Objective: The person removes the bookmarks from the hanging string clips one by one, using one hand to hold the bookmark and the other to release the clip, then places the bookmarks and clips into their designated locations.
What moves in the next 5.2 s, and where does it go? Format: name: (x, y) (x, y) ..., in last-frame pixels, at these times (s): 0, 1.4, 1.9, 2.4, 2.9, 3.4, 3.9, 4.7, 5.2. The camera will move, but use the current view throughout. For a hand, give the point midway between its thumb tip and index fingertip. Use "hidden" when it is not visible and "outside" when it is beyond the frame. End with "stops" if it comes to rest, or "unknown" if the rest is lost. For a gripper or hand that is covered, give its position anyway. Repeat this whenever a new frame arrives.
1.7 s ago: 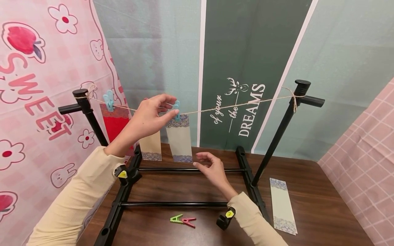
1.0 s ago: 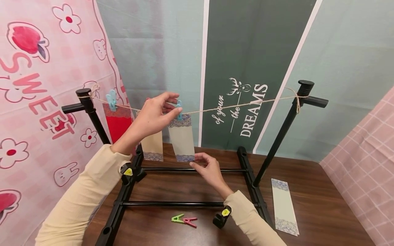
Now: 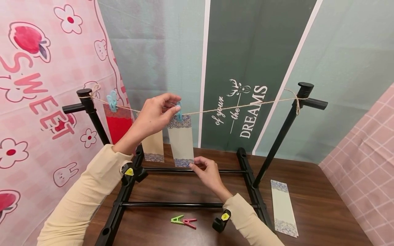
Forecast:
pale green bookmark with patterned ends: (181, 141) (183, 143) (183, 143) (187, 144) (190, 145) (195, 145) (199, 146) (207, 152) (212, 153)
light blue clothespin: (179, 112) (177, 109) (178, 108) (175, 107) (173, 113) (173, 117) (172, 123) (172, 139) (171, 149)
left hand: (183, 105) (177, 102) (176, 101) (173, 102) (174, 107) (176, 112) (175, 118) (177, 134) (177, 145)
right hand: (194, 166) (195, 167) (197, 168) (199, 170) (202, 171) (207, 172) (210, 174) (219, 178) (224, 180)

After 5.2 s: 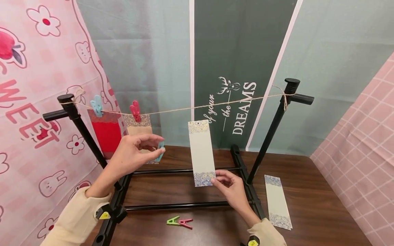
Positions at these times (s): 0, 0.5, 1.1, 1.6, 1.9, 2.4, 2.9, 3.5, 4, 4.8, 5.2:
pale green bookmark with patterned ends: (202, 154) (205, 156) (211, 158) (217, 162) (220, 164) (225, 168) (231, 171) (241, 182) (245, 185) (260, 187) (269, 190)
light blue clothespin: (160, 152) (159, 162) (159, 163) (158, 169) (159, 172) (159, 177) (160, 183) (159, 189) (160, 193) (162, 200) (162, 204)
left hand: (166, 147) (166, 158) (165, 163) (167, 170) (167, 174) (168, 178) (169, 184) (168, 191) (169, 195) (172, 203) (173, 206)
right hand: (216, 179) (218, 182) (224, 184) (231, 187) (235, 190) (240, 195) (245, 198) (255, 209) (259, 214) (272, 218) (279, 219)

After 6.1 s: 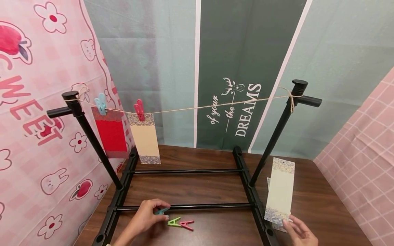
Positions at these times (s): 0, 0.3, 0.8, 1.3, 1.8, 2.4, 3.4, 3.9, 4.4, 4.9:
pale green bookmark with patterned ends: (280, 192) (279, 193) (281, 195) (283, 197) (284, 198) (279, 200) (279, 203) stops
light blue clothespin: (162, 212) (161, 213) (161, 216) (162, 219) (162, 221) stops
left hand: (172, 216) (172, 218) (172, 222) (172, 224) (173, 226) (171, 228) (171, 228) (170, 229) (171, 228) (169, 223)

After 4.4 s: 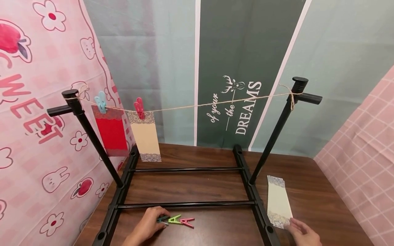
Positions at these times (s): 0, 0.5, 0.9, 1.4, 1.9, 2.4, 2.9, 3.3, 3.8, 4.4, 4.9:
left hand: (171, 226) (169, 221) (167, 214) (162, 204) (160, 195) (156, 187) (152, 179) (149, 172) (145, 163) (141, 152) (137, 145)
right hand: (294, 225) (295, 217) (288, 210) (273, 201) (265, 195) (255, 190) (243, 186) (235, 184) (224, 182) (213, 180) (205, 178)

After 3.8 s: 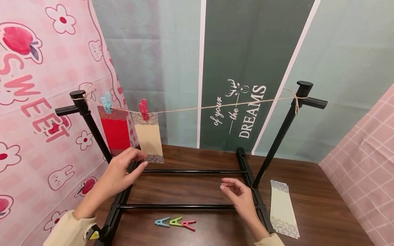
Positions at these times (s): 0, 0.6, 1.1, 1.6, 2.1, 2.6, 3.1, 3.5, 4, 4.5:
left hand: (148, 164) (145, 153) (140, 146) (138, 139) (133, 129) (131, 119) (133, 110) (137, 106) (142, 105) (142, 104)
right hand: (226, 185) (215, 183) (207, 181) (200, 179) (192, 178) (186, 175) (179, 172) (173, 169) (171, 167) (167, 165)

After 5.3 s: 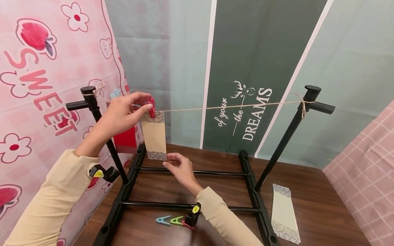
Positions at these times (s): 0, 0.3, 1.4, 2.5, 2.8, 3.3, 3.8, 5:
beige bookmark with patterned ends: (154, 136) (154, 136) (153, 137) (155, 138) (155, 138) (156, 139) (160, 141) (175, 143)
left hand: (153, 102) (153, 101) (155, 100) (152, 98) (151, 96) (149, 95) (147, 93) (148, 96)
right hand: (167, 161) (165, 159) (165, 162) (168, 162) (168, 163) (169, 164) (173, 166) (186, 169)

